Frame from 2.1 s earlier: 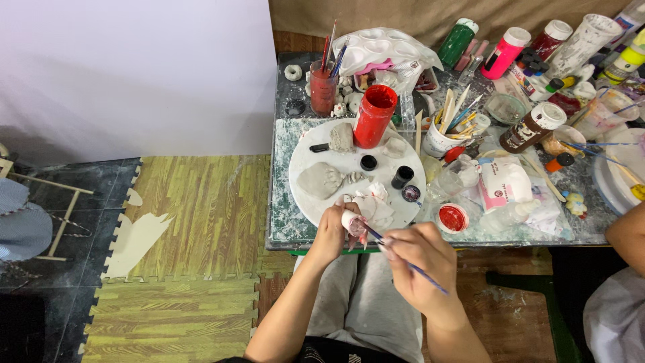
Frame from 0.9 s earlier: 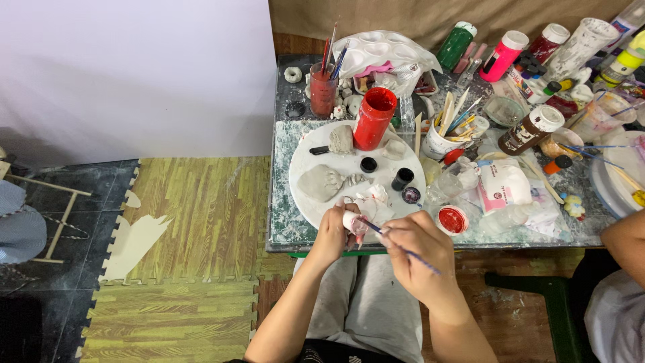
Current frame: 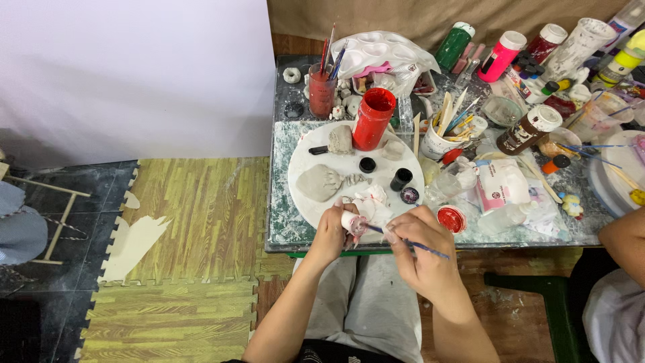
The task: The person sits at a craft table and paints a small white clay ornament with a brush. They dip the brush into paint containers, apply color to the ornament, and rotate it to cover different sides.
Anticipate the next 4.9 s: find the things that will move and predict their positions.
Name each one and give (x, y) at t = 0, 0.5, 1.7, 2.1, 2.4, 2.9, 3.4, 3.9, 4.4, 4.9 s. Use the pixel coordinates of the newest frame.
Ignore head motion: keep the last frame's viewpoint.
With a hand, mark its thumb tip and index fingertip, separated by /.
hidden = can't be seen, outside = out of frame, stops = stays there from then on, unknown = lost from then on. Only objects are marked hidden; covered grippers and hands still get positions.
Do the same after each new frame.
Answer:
blue-handled paintbrush: (403, 240) (408, 250) (391, 249) (398, 248) (407, 246) (398, 243) (401, 245) (399, 245) (391, 245) (387, 247)
right hand: (388, 231)/(395, 232) (389, 237)/(398, 238) (375, 241)/(384, 238) (377, 241)/(387, 238) (389, 236)/(396, 236) (380, 234)/(391, 234) (380, 236)/(391, 233) (386, 237)/(384, 236) (381, 239)/(387, 238) (370, 248)/(378, 242)

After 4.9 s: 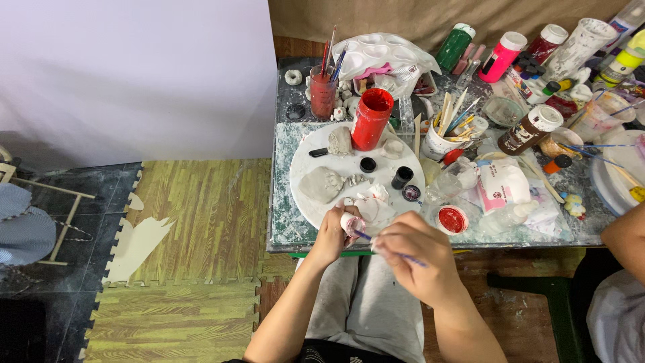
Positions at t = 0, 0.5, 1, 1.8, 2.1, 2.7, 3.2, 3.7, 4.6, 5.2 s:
blue-handled paintbrush: (388, 247) (389, 247) (394, 243) (394, 245) (396, 250) (405, 242) (400, 261) (400, 250) (395, 243) (405, 248)
right hand: (372, 248)/(379, 242) (375, 247)/(382, 243) (384, 238)/(390, 239) (380, 246)/(387, 241) (387, 250)/(395, 245) (395, 234)/(398, 233) (384, 261)/(395, 258) (384, 248)/(393, 245) (381, 238)/(391, 237) (392, 246)/(398, 242)

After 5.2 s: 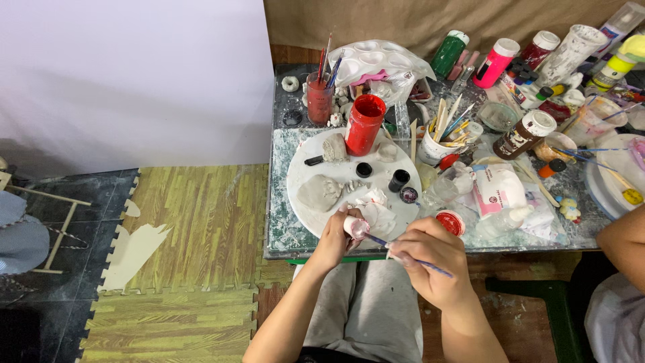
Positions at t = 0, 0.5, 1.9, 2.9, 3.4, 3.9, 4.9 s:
blue-handled paintbrush: (403, 253) (407, 251) (447, 231) (455, 224) (401, 268) (423, 255) (425, 249)
left hand: (344, 204)/(361, 231) (342, 206)/(358, 239) (334, 207)/(357, 226) (337, 212)/(344, 213) (330, 205)/(352, 219) (333, 204)/(355, 219) (338, 213)/(350, 219)
right hand: (390, 251)/(396, 247) (399, 246)/(402, 246) (483, 221)/(460, 227) (497, 217)/(471, 222) (391, 269)/(394, 258) (420, 252)/(410, 250) (433, 249)/(415, 245)

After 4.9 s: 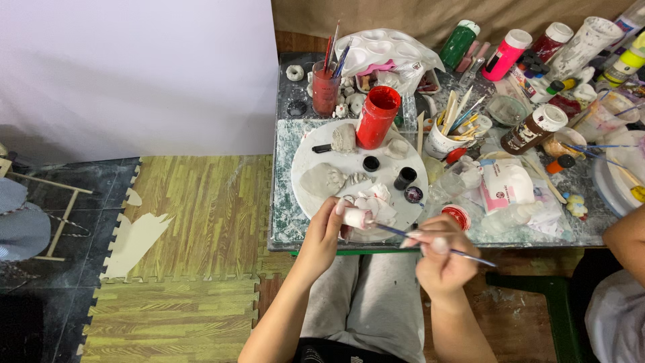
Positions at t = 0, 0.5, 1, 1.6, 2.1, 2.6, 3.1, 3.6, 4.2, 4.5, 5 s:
blue-handled paintbrush: (429, 243) (458, 221) (454, 221) (460, 243) (461, 238) (469, 232) (470, 237) (469, 235) (405, 203) (392, 189) (401, 185)
small white paint jar: (357, 218) (348, 208) (343, 204) (343, 212) (337, 198) (301, 157) (343, 154) stops
left hand: (341, 206)/(353, 212) (333, 203)/(342, 202) (333, 203)/(335, 194) (329, 194)/(350, 203) (326, 197)/(340, 191) (304, 168)/(298, 152) (342, 165)/(338, 144) (336, 170)/(327, 147) (349, 238)/(349, 224) (346, 240)/(345, 228) (344, 237)/(343, 227)
right hand: (438, 244)/(418, 239) (499, 212)/(471, 221) (490, 214)/(467, 221) (498, 249)/(475, 243) (507, 240)/(480, 236) (510, 239)/(486, 239) (510, 242)/(487, 244) (509, 247)/(488, 240) (381, 236)/(398, 240) (367, 222)/(387, 220) (370, 222)/(395, 216)

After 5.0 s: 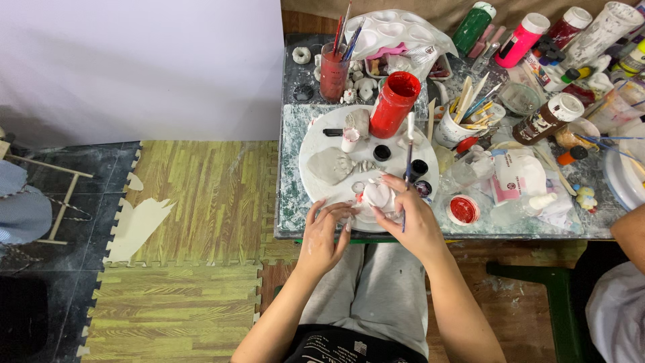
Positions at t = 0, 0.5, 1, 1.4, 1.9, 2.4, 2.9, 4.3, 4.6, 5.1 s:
blue-handled paintbrush: (407, 173) (427, 166) (419, 174) (441, 193) (434, 197) (446, 204) (423, 228) (431, 227) (441, 224) (442, 224)
left hand: (348, 225)/(347, 215) (353, 225)/(359, 205) (360, 199)/(365, 193) (358, 203)/(360, 191) (356, 200)/(378, 206) (351, 184)/(377, 180) stops
right hand: (375, 210)/(400, 205) (378, 205)/(411, 196) (371, 211)/(403, 209) (383, 224)/(419, 224) (374, 215)/(409, 227) (457, 236)/(454, 223) (442, 243)/(447, 240) (452, 236)/(461, 241) (469, 231)/(470, 238) (469, 228)/(471, 235)

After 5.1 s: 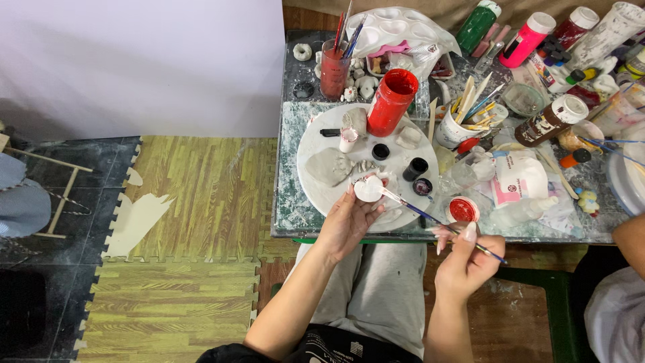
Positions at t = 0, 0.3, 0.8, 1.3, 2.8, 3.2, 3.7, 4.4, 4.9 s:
blue-handled paintbrush: (441, 225) (436, 224) (437, 227) (439, 225) (420, 222) (423, 222) (442, 225) (442, 228) (427, 222)
left hand: (351, 186)/(373, 177) (352, 187)/(373, 177) (353, 187)/(377, 175) (343, 185)/(377, 173) (337, 184)/(377, 176) (336, 184)/(377, 175) stops
right hand: (468, 230)/(470, 236) (459, 228)/(460, 234) (466, 231)/(469, 237) (460, 226)/(462, 233) (441, 224)/(449, 230) (442, 224)/(447, 233) (461, 231)/(466, 235) (457, 228)/(460, 235) (446, 226)/(449, 233)

